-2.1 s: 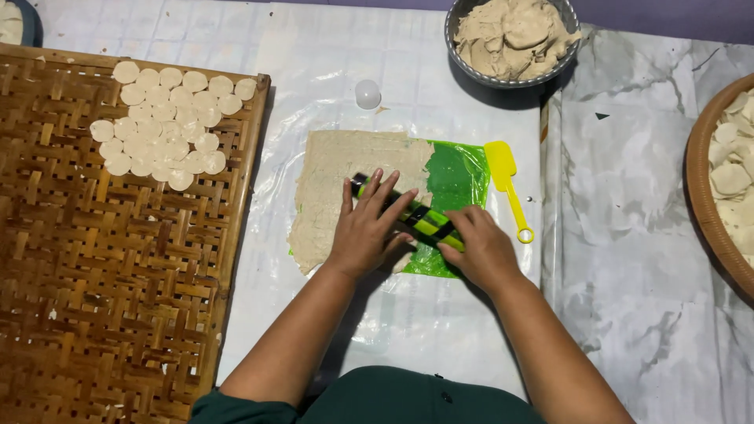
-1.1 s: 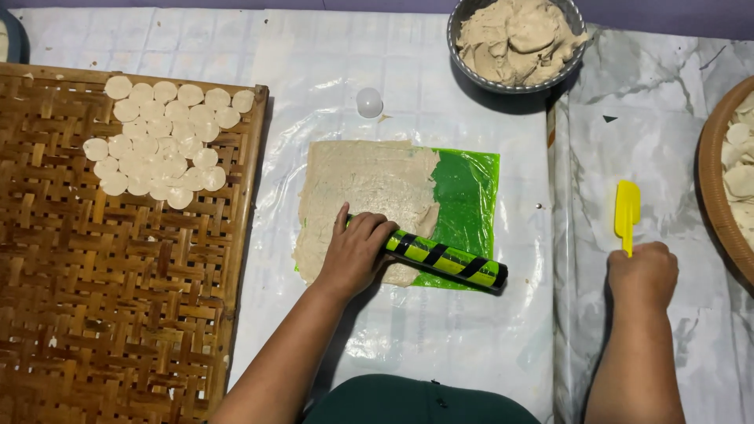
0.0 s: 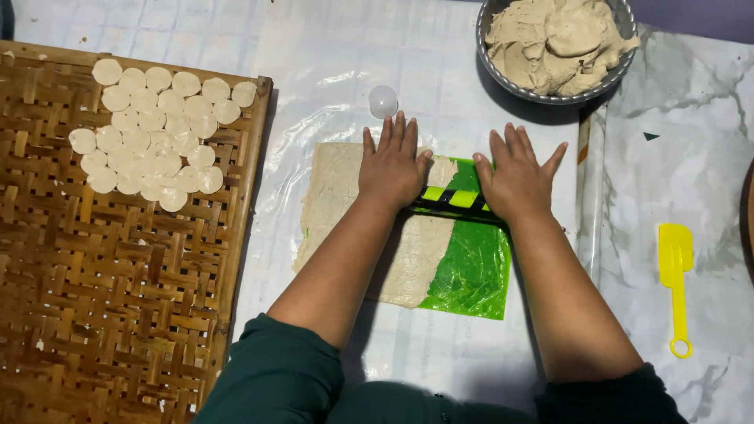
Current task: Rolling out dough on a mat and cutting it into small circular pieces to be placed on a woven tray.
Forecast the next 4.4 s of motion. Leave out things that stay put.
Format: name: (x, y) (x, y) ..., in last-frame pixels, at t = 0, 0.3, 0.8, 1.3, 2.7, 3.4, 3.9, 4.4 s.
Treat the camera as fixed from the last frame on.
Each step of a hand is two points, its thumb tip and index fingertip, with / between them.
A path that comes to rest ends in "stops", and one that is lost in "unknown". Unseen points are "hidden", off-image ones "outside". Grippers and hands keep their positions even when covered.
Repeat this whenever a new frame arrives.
green and black striped rolling pin: (450, 201) (452, 223) (447, 183) (445, 169) (384, 211) hidden hidden hidden
yellow plastic spatula: (677, 283) (677, 283) (677, 283) (677, 283) (661, 272) (576, 44) (538, 47) (532, 53)
left hand: (427, 152)/(411, 118) (418, 200)/(413, 163) (415, 137)/(406, 99) (400, 119)/(378, 81) (365, 251)/(340, 228) (506, 78)/(477, 45) (497, 77)/(465, 31) (499, 72)/(464, 30)
right hand: (481, 157)/(495, 134) (474, 226)/(486, 202) (475, 150)/(488, 127) (477, 205)/(484, 178) (644, 275)/(665, 250) (575, 40)/(582, 35) (527, 40)/(532, 43) (518, 41)/(514, 49)

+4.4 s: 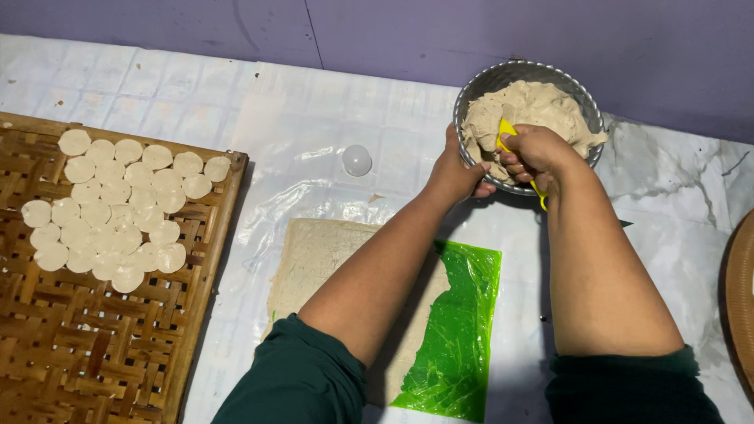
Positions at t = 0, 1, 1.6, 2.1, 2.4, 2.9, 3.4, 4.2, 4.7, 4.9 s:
green and black striped rolling pin: hidden hidden (364, 307) (364, 307) (364, 307) (364, 307) (415, 327) (471, 324) (462, 320) (462, 301)
yellow plastic spatula: (521, 157) (505, 139) (526, 312) (666, 402) (694, 417) (685, 414) outside stops
small lump of beige dough: hidden (483, 98) (516, 324) outside (492, 412) outside stops
left hand: (487, 165)/(451, 120) (496, 178)/(472, 102) (461, 306)/(471, 287) (462, 412)/(492, 365) (471, 375)/(499, 375) (444, 343)/(457, 303) (402, 365)/(387, 329) (451, 299)/(435, 252) (434, 292)/(426, 253) (432, 258)/(420, 216)
right hand: (505, 136)/(501, 144) (499, 124)/(495, 130) (526, 317)/(518, 301) (636, 386)/(662, 360) (669, 401)/(700, 384) (656, 396)/(687, 382) (531, 406)/(553, 359) (511, 318)/(531, 285) (503, 316)/(523, 276) (504, 280)/(523, 237)

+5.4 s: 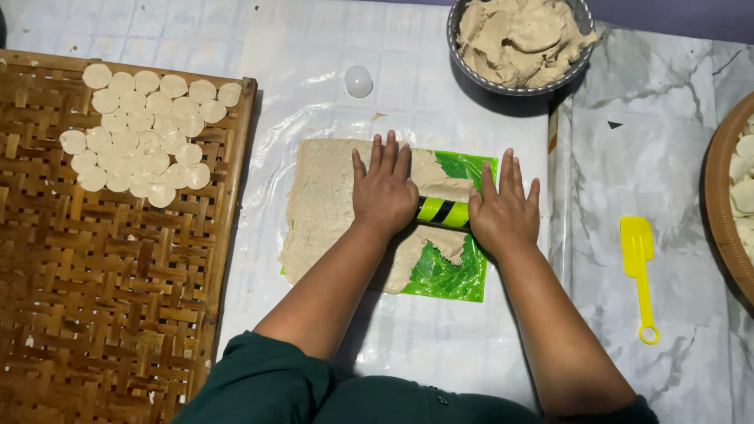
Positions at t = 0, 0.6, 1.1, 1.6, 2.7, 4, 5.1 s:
green and black striped rolling pin: (444, 212) (445, 229) (434, 245) (433, 253) (427, 270) (450, 168) (446, 179)
left hand: (408, 182)/(402, 144) (407, 193)/(395, 160) (391, 218)/(390, 187) (398, 201)/(383, 165) (384, 281)/(382, 246) (408, 126)/(403, 92) (413, 144)/(405, 114)
right hand: (474, 193)/(488, 163) (484, 194)/(504, 173) (475, 232)/(484, 205) (485, 214)/(492, 189) (475, 296)/(471, 264) (490, 133)/(504, 120) (477, 148)/(490, 121)

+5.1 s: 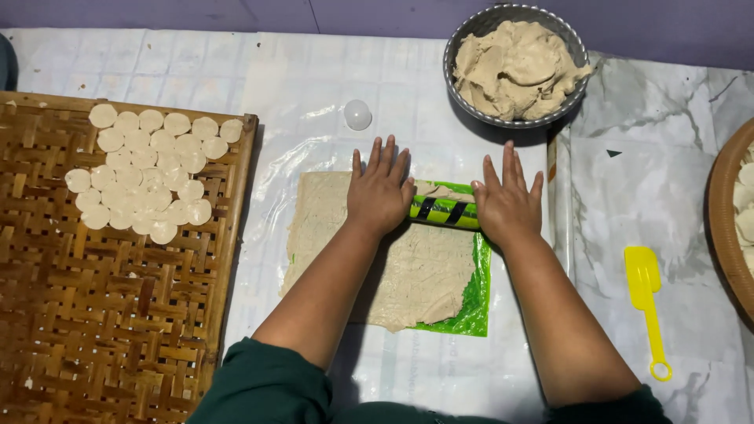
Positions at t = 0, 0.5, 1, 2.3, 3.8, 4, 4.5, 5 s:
green and black striped rolling pin: (445, 211) (433, 244) (442, 188) (434, 172) (434, 178) (432, 245) (437, 284) (423, 300)
left hand: (411, 179)/(402, 149) (398, 248)/(391, 211) (405, 150)/(397, 116) (398, 138)/(383, 106) (399, 146)/(378, 113) (389, 208)/(375, 167) (395, 243)/(391, 211) (386, 287)/(381, 253)
right hand: (475, 181)/(487, 154) (452, 268)/(485, 228) (465, 155)/(489, 124) (453, 183)/(478, 165) (464, 209)/(474, 183) (468, 273)/(474, 240) (471, 259)/(481, 241) (455, 299)/(466, 262)

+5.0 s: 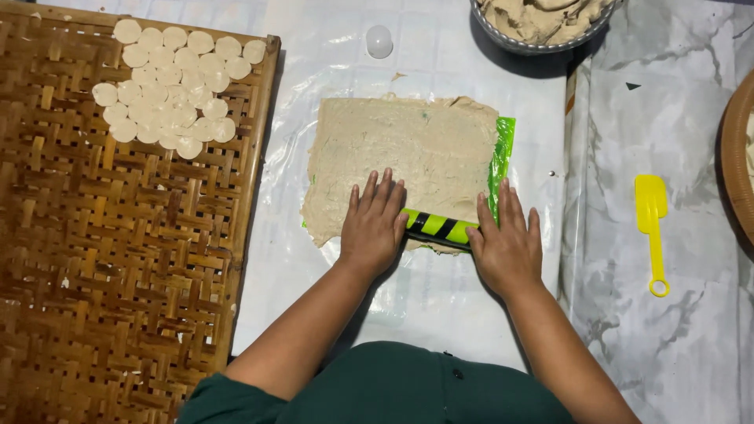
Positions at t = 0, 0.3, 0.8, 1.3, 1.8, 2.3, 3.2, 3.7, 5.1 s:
green and black striped rolling pin: (438, 228) (432, 254) (447, 187) (449, 203) (452, 213) (445, 238) (447, 220) (452, 219) (437, 266)
left hand: (403, 216)/(399, 183) (383, 253)/(391, 225) (407, 187)/(409, 159) (410, 164)/(403, 131) (414, 160)/(393, 122) (403, 207)/(398, 172) (407, 228)/(407, 195) (402, 219)/(415, 190) (384, 262)/(393, 238)
right hand: (469, 229)/(481, 194) (472, 277)/(473, 237) (486, 208)/(488, 175) (490, 175)/(494, 151) (500, 158)/(518, 128) (484, 212)/(492, 182) (486, 242)/(493, 204) (494, 251)/(496, 202) (486, 299)/(483, 254)

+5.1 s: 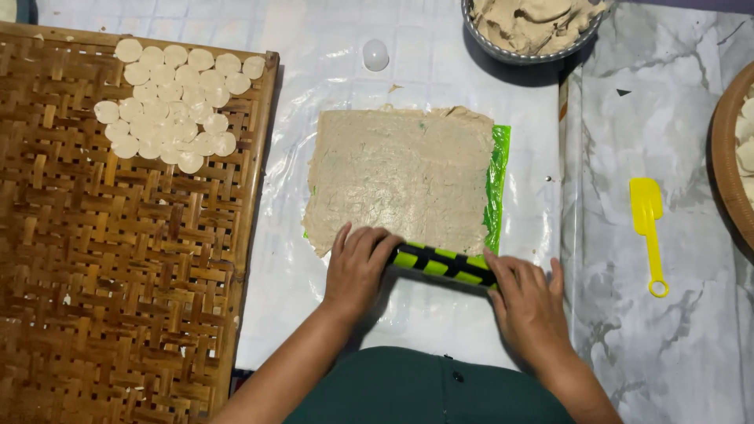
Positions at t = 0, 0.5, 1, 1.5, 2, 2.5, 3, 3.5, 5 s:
green and black striped rolling pin: (442, 264) (446, 215) (441, 224) (447, 243) (439, 263) (393, 219) (392, 229) (402, 230) (465, 86)
left hand: (389, 261)/(397, 237) (414, 194)/(406, 164) (404, 210)/(401, 179) (411, 207)/(400, 184) (408, 279)/(405, 240) (363, 229)/(362, 194) (366, 196)/(357, 165) (359, 241)/(365, 208) (366, 88)/(364, 56)
right hand: (491, 296)/(487, 251) (475, 210)/(491, 178) (467, 225)/(493, 191) (491, 217)/(506, 187) (479, 289)/(474, 236) (431, 245)/(428, 204) (418, 211)/(425, 181) (450, 249)/(441, 217) (498, 113)/(497, 79)

